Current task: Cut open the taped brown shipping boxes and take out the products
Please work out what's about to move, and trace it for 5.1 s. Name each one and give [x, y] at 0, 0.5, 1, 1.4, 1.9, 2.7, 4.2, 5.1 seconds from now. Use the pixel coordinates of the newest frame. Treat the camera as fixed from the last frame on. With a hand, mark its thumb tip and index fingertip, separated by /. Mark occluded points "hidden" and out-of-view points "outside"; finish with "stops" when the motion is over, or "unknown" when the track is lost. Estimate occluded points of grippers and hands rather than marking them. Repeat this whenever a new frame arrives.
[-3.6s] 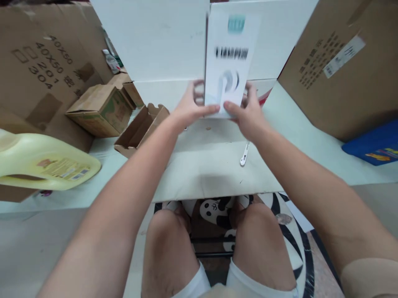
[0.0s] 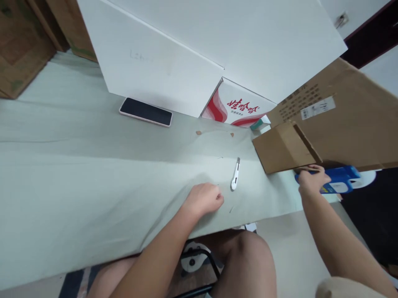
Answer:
brown shipping box with green print: [78, 29] [78, 29] [78, 29] [78, 29] [13, 33] outside [233, 185] [237, 189]
white utility knife: [235, 175] [235, 175] [235, 175] [235, 175] [235, 175] [235, 175] [290, 212] [269, 223]
left hand: [217, 198]/[215, 206] [216, 195]/[212, 206] [214, 195]/[211, 205] [197, 198]/[195, 207] [179, 195]/[179, 202] outside [194, 186]/[186, 165] [201, 189]/[187, 168]

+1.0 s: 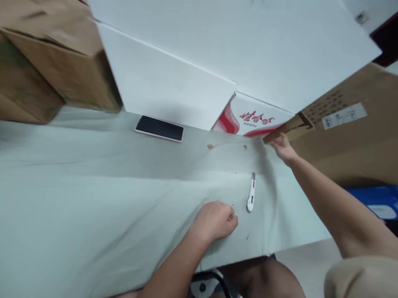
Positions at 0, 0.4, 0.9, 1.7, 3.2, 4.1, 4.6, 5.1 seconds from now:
brown shipping box with green print: [75, 62] [75, 62] [60, 69] outside [261, 226] [268, 234] [269, 231] [265, 229]
white utility knife: [251, 192] [251, 192] [251, 192] [251, 192] [338, 266] [307, 274] hidden hidden
left hand: [230, 217]/[226, 229] [212, 222]/[210, 232] [193, 218]/[193, 225] outside [213, 220]/[203, 193] [222, 227]/[204, 196] [220, 223]/[204, 196] [217, 224]/[205, 195]

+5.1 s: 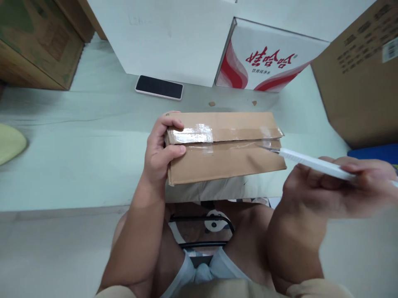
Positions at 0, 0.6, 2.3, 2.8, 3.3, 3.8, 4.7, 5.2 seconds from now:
brown shipping box with green print: [224, 147] [227, 147] [221, 166] [225, 160] [219, 162] [189, 143] [128, 105] [128, 105]
white Super Meal box: hidden hidden [210, 165] [210, 165] [208, 154] hidden [274, 102] [310, 101]
left hand: [188, 150]/[180, 129] [189, 148]/[179, 120] unknown

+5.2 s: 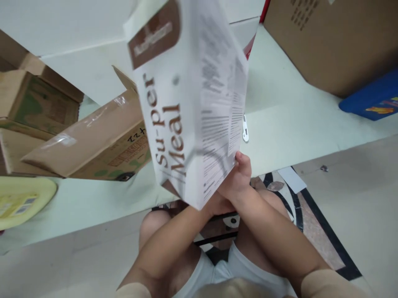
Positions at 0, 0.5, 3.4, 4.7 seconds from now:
brown shipping box with green print: [99, 139] [99, 139] [99, 139] [131, 120]
white Super Meal box: [197, 92] [219, 78] [241, 59] [228, 59]

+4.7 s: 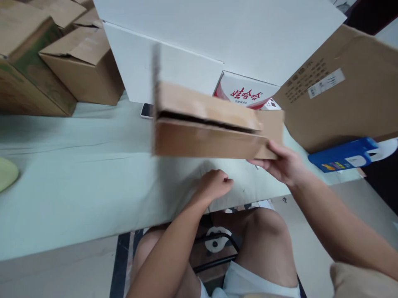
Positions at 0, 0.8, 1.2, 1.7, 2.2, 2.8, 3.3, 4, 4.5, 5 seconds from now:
brown shipping box with green print: [211, 124] [300, 120] [282, 106] [265, 107] [265, 107] [265, 107] hidden hidden hidden hidden
plain brown taped shipping box: [84, 66] [84, 66] [84, 66] [84, 66] [91, 69] [108, 89] [205, 160] [215, 165] [221, 170] [225, 176]
white utility knife: [255, 155] [255, 155] [255, 155] [255, 155] [255, 155] [255, 155] [255, 155] [254, 163] [316, 179] [284, 176]
left hand: [227, 182]/[222, 187] [227, 176]/[222, 177] [225, 166]/[218, 168] [219, 163]/[211, 169] [189, 162]/[177, 170] [137, 151]/[133, 169] [147, 150]/[145, 131] [209, 157]/[197, 139] [211, 168]/[200, 146] [216, 167]/[206, 150]
right hand: [264, 143]/[257, 136] [323, 133]/[320, 131] [303, 109]/[294, 109] [231, 122]/[227, 126] [89, 96]/[81, 75] [108, 116]/[94, 92] [239, 167]/[237, 159] [254, 171]/[255, 161] [308, 174]/[307, 175] [257, 173]/[260, 176]

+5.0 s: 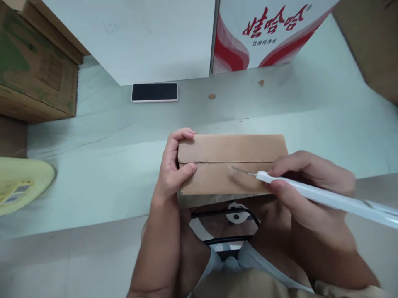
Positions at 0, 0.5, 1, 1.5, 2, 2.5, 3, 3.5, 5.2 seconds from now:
plain brown taped shipping box: [231, 164] [229, 163] [232, 162] [227, 156] [242, 178] [248, 174] [239, 187] [232, 183] outside
yellow COME ON box: hidden hidden hidden hidden [235, 173] [235, 173] [222, 175] [212, 189] [255, 166]
white utility knife: [317, 195] [324, 205] [281, 143] [269, 126] [269, 126] [269, 126] [269, 126] hidden hidden
left hand: [200, 167]/[191, 140] [200, 165]/[189, 140] [198, 169]/[182, 133] [181, 144]/[174, 151] [170, 167]/[203, 171] [191, 201]/[180, 179] [197, 214]/[184, 189] [192, 206]/[188, 179] [109, 195]/[132, 168]
right hand: [263, 178]/[269, 183] [254, 174]/[256, 181] unknown

